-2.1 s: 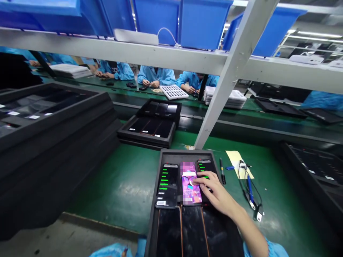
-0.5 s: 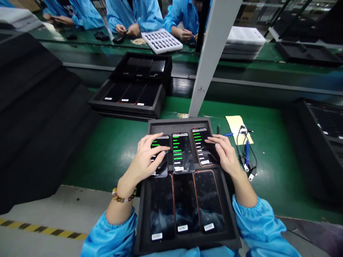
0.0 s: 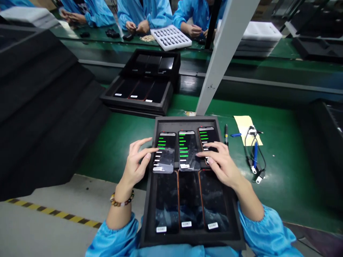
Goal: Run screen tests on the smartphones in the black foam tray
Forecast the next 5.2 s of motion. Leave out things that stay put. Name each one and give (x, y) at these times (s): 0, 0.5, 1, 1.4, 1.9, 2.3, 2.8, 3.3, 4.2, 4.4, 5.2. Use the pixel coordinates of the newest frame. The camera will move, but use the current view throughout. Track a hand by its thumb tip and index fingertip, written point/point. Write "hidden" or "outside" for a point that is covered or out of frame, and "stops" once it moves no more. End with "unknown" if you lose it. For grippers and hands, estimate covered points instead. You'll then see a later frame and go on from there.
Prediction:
right hand: (171, 162)/(160, 158) (182, 148)/(173, 145) (168, 150)/(159, 148) (152, 164)/(154, 145) (140, 140)/(147, 134) (134, 140)/(143, 130) (139, 135)/(146, 132) (137, 137)/(144, 131) (157, 168)/(147, 164) (160, 168)/(149, 165) (178, 151)/(170, 145)

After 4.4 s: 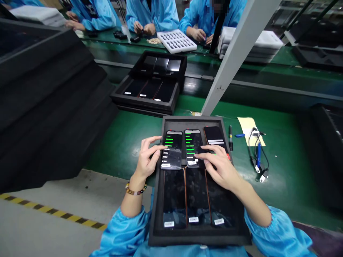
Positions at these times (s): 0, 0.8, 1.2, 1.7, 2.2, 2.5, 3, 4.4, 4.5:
smartphone with dark frame: (172, 150) (172, 150) (172, 150) (177, 152) (181, 153) (182, 153) (180, 155) (174, 151) (174, 151)
smartphone with dark frame: (193, 148) (193, 148) (193, 148) (193, 148) (193, 148) (193, 148) (202, 153) (205, 152) (205, 152)
smartphone with orange frame: (216, 143) (216, 143) (216, 143) (221, 148) (222, 145) (222, 143) (218, 144) stops
left hand: (118, 153)/(126, 151) (120, 152)/(127, 148) (122, 152)/(130, 148) (139, 172)/(135, 155) (136, 162)/(136, 145) (138, 163)/(138, 146) (136, 170)/(133, 157) (123, 161)/(118, 153) (122, 161)/(117, 153)
right hand: (168, 165)/(157, 161) (185, 149)/(176, 144) (172, 154)/(162, 147) (173, 164)/(183, 147) unknown

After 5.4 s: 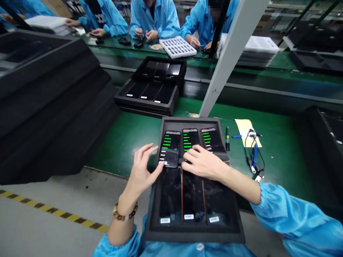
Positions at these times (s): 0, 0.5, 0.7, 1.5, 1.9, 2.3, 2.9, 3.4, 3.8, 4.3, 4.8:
smartphone with dark frame: (192, 145) (190, 145) (190, 145) (195, 148) (193, 152) stops
left hand: (121, 166)/(118, 151) (118, 162)/(116, 150) (126, 157)/(127, 147) (157, 130)/(152, 132) (136, 129)/(138, 128) (116, 149)/(123, 147) (116, 154)/(123, 151) (125, 147)/(127, 138) (140, 143)/(139, 128) stops
right hand: (146, 168)/(145, 170) (163, 160)/(162, 158) (165, 166)/(163, 157) (159, 171)/(154, 173) (181, 160)/(177, 151) (163, 165)/(155, 159) (163, 165)/(154, 159) (171, 146)/(178, 136) (165, 144)/(176, 136) (164, 144)/(177, 133) (164, 147)/(177, 136)

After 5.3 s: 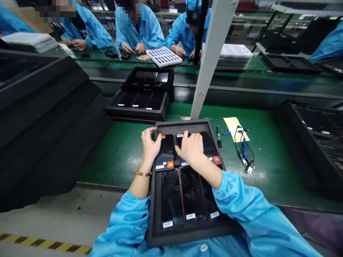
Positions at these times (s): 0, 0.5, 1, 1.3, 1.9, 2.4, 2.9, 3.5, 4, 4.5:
left hand: (118, 137)/(115, 132) (116, 139)/(113, 134) (115, 145)/(114, 140) (115, 147)/(118, 143) (116, 149)/(120, 147) (125, 152)/(129, 150) (138, 149)/(143, 145) (138, 151)/(144, 149) (113, 156)/(121, 152) (112, 156)/(121, 151)
right hand: (136, 150)/(147, 136) (135, 150)/(149, 136) (175, 149)/(171, 142) (175, 148)/(168, 145) (178, 151)/(169, 150) (182, 152)/(173, 147) (183, 160)/(173, 155) (181, 160)/(172, 156) (163, 163)/(153, 160) (179, 161)/(169, 155)

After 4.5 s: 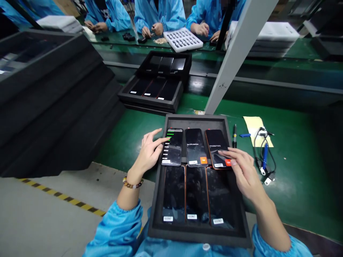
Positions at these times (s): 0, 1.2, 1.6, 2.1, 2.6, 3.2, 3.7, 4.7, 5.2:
bunch of short black USB cables: (264, 153) (299, 166) (302, 169) (298, 168) outside (285, 196) (301, 205) (306, 191) (304, 190)
left hand: (120, 148)/(129, 144) (120, 147)/(124, 139) (120, 147)/(125, 140) (120, 146)/(125, 140) (119, 145)/(124, 140) (153, 142)/(158, 140) (219, 194)/(218, 181) (184, 155)/(181, 149) (180, 151)/(179, 145)
right hand: (193, 165)/(183, 157) (227, 134)/(231, 137) (222, 138)/(233, 138) (215, 133)/(221, 135) (273, 138)/(258, 152) (213, 180)/(213, 183) (222, 188)/(220, 187) (207, 184)/(208, 184) (207, 184)/(205, 180)

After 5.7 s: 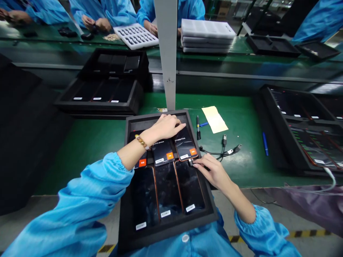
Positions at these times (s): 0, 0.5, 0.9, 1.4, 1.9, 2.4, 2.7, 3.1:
bunch of short black USB cables: (217, 154) (221, 156) (224, 157) (212, 160) stops
single black USB adapter cable: (208, 151) (208, 151) (208, 151) (225, 144) (283, 149) (183, 168) stops
left hand: (145, 127)/(141, 131) (145, 126)/(138, 133) (149, 127)/(139, 134) (130, 121)/(126, 129) (90, 121)/(99, 122) (124, 138)/(124, 133) (123, 136)/(124, 131) (121, 132)/(121, 129)
right hand: (156, 170)/(154, 169) (156, 168)/(154, 167) (154, 168)/(156, 167) (175, 143)/(177, 144) (246, 147)/(245, 144) (130, 180)/(130, 178) (128, 176)/(129, 175) (129, 176)/(128, 175)

